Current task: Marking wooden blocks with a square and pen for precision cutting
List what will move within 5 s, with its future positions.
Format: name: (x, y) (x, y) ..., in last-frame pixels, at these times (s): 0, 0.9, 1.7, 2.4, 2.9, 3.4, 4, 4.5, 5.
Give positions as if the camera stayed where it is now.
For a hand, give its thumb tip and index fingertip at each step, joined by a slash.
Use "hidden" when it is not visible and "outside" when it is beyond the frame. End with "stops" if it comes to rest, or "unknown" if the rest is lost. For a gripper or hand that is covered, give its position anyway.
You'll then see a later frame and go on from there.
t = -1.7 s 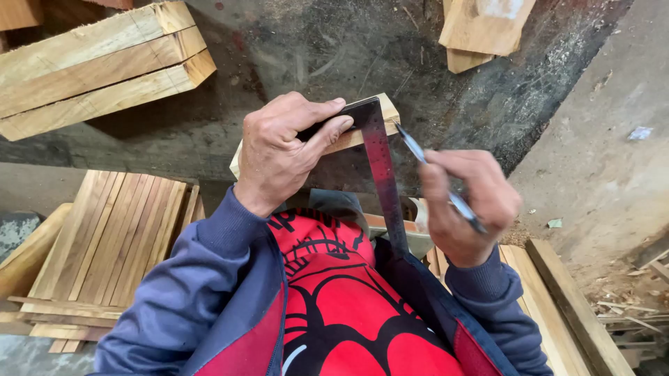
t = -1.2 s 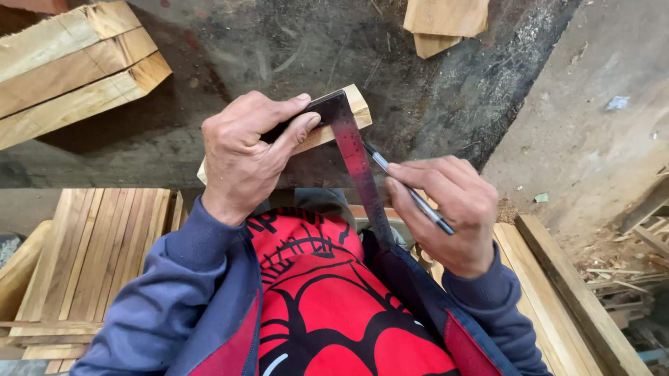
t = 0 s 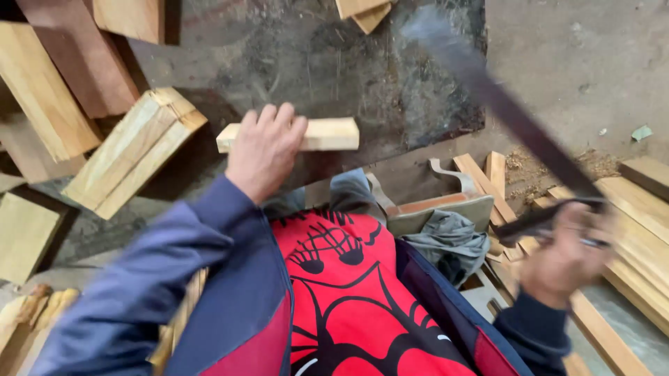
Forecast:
pale wooden block: (295, 135) (284, 104) (288, 98) (289, 100) (285, 102) (278, 105) (283, 116) (278, 125) (273, 121)
metal try square: (535, 141) (324, 81) (324, 81) (325, 85) (325, 79) (326, 81) (326, 80) (547, 114) (501, 86)
ballpoint pen: (587, 241) (366, 160) (365, 157) (365, 157) (396, 162) (370, 160) (364, 160) (502, 190) (488, 186)
left hand: (292, 136)/(294, 134) (323, 143)/(327, 129) (325, 147)/(334, 119) (325, 148)/(334, 121) (319, 143)/(331, 123) (320, 147)/(329, 124) (321, 155)/(330, 114) (268, 158)/(263, 136) (242, 141)/(253, 132)
right hand: (577, 200)/(588, 200) (338, 150)/(336, 150) (336, 149)/(334, 144) (336, 147)/(335, 143) (410, 148)/(389, 143) (366, 160)/(361, 151) (335, 146)/(334, 148) (513, 164)/(505, 175) (480, 158)/(476, 155)

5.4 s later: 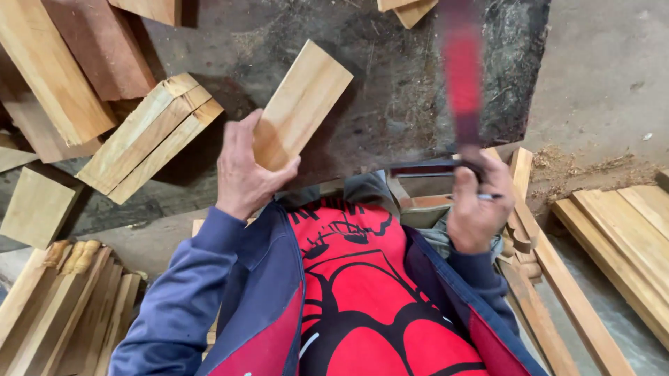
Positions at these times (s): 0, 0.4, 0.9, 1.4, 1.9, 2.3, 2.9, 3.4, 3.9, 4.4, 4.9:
pale wooden block: (299, 107) (306, 100) (316, 104) (313, 106) (312, 106) (310, 105) (289, 107) stops
metal try square: (463, 94) (306, 68) (333, 79) (340, 96) (341, 95) (337, 89) (318, 46) (315, 39) (318, 44) (323, 47) (326, 52)
ballpoint pen: (483, 196) (379, 118) (388, 129) (388, 130) (388, 129) (397, 130) (365, 87) (358, 86) (382, 107) (381, 108) (381, 120)
left hand: (299, 162)/(261, 110) (354, 145)/(296, 74) (348, 131)/(345, 102) (346, 132)/(344, 104) (345, 132)/(342, 102) (342, 129)/(343, 100) (338, 122)/(334, 93) (331, 113)/(329, 91) (330, 112)/(331, 94) stops
right hand: (464, 166)/(472, 152) (347, 116)/(349, 111) (354, 121)/(354, 121) (357, 120)/(354, 119) (357, 119)/(352, 117) (381, 119)/(361, 114) (346, 74)/(348, 68) (343, 78)/(341, 72) (364, 94)/(365, 94) (362, 96)/(364, 95) (356, 113)/(358, 126)

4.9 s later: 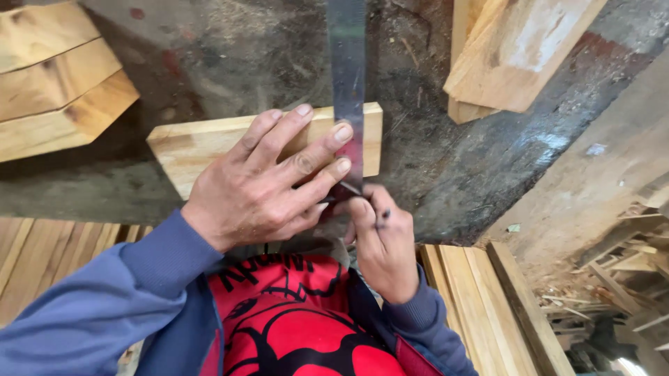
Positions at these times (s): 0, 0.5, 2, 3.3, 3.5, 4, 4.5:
pale wooden block: (266, 148) (237, 207) (295, 156) (296, 147) (295, 147) (295, 154) (289, 176)
metal try square: (348, 99) (629, 352) (340, 172) (340, 167) (340, 167) (339, 170) (337, 180)
ballpoint pen: (382, 219) outside (389, 188) (387, 188) (387, 188) (390, 188) (450, 198)
left hand: (327, 195)/(343, 163) (281, 233)/(229, 220) (275, 138)/(275, 120) (273, 136)/(277, 117) (272, 135)/(275, 118) (281, 137)/(274, 121) (274, 143)/(270, 129)
right hand: (356, 200)/(345, 204) (612, 354)/(590, 368) (359, 170)/(365, 159) (358, 166)/(364, 155) (358, 167)/(364, 155) (355, 167)/(366, 151) (430, 178)/(426, 160)

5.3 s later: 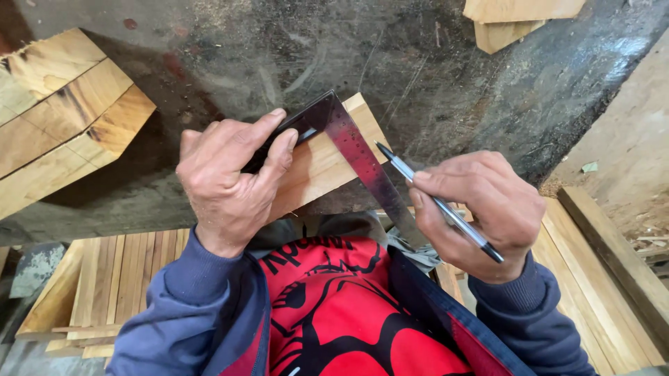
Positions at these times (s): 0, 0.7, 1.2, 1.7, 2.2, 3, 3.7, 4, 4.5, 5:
pale wooden block: (307, 167) (313, 162) (315, 172) (337, 282) (344, 281) hidden hidden hidden hidden hidden
metal try square: (361, 157) (362, 157) (365, 165) outside (544, 354) outside outside outside outside outside
ballpoint pen: (439, 203) (491, 228) (417, 160) (465, 281) (503, 375) (571, 83) (551, 59) (552, 67) (571, 77) (546, 175)
left hand: (289, 129)/(282, 116) (287, 127)/(280, 113) (285, 134)/(282, 117) outside (390, 270)/(362, 233) unknown
right hand: (416, 181)/(421, 184) (460, 183)/(450, 199) (391, 150)/(387, 148) outside outside/(489, 345) (569, 86)/(563, 90) (547, 61)/(544, 77) (552, 66)/(546, 83) (567, 76)/(565, 91) (519, 72)/(532, 71)

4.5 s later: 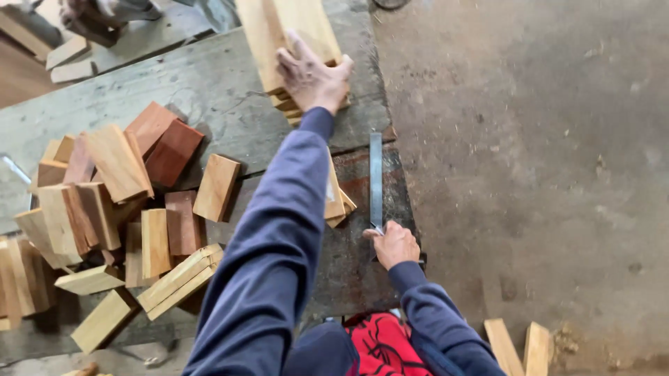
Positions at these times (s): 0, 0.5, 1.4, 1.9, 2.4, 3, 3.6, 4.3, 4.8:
metal try square: (376, 193) (375, 190) (449, 362) (419, 373) (422, 310) (260, 257) (377, 307) (366, 334) (346, 322)
ballpoint pen: (377, 231) (386, 275) (406, 373) outside (407, 364) (316, 303) (382, 354) outside (348, 372)
golden-brown wooden block: (186, 290) (186, 290) (180, 291) (196, 293) (272, 287) (268, 297) (280, 307) (273, 319) (274, 309)
left hand: (345, 58)/(286, 30) (343, 214)/(300, 184) (168, 316)/(154, 305) (175, 320)/(175, 313) (264, 322)/(259, 305) (295, 324)/(293, 308) (276, 331)/(264, 304) (279, 335)/(272, 317) (237, 339)/(247, 320)
right hand: (367, 231)/(387, 237) (371, 233)/(386, 232) (400, 334)/(402, 346) (397, 363)/(393, 356) (394, 350)/(392, 350) (291, 310)/(296, 289) (369, 341)/(377, 333) (359, 374)/(364, 371) (341, 361)/(346, 358)

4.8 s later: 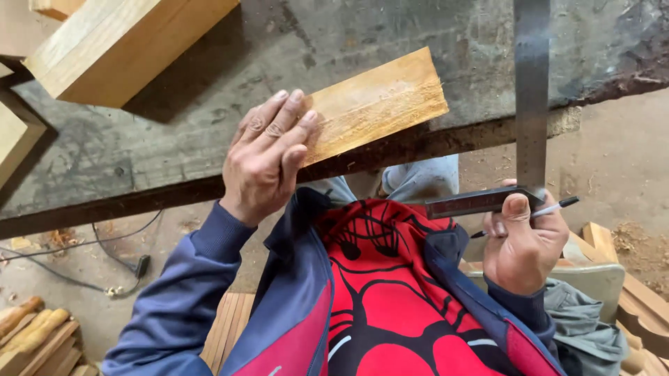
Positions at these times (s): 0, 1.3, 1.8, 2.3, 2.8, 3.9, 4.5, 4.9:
metal try square: (531, 115) (415, 60) (413, 66) (415, 75) (413, 72) (413, 69) (404, 45) (404, 45)
ballpoint pen: (531, 215) (451, 153) (452, 155) (452, 155) (452, 155) (452, 155) (478, 66) (476, 93)
golden-brown wooden block: (361, 110) (378, 100) (369, 99) (372, 100) (371, 100) (371, 100) (347, 117) (345, 117)
left hand: (298, 146)/(314, 116) (417, 168)/(429, 93) (409, 158)/(420, 109) (412, 157)/(419, 111) (407, 156)/(419, 109) (406, 154)/(421, 109) (402, 155)/(416, 118) (400, 156)/(416, 117)
right hand: (517, 194)/(512, 197) (409, 156)/(423, 166) (422, 149)/(417, 167) (422, 149)/(420, 167) (421, 149)/(416, 163) (421, 150)/(415, 164) (459, 66)/(466, 49) (459, 96)/(453, 89)

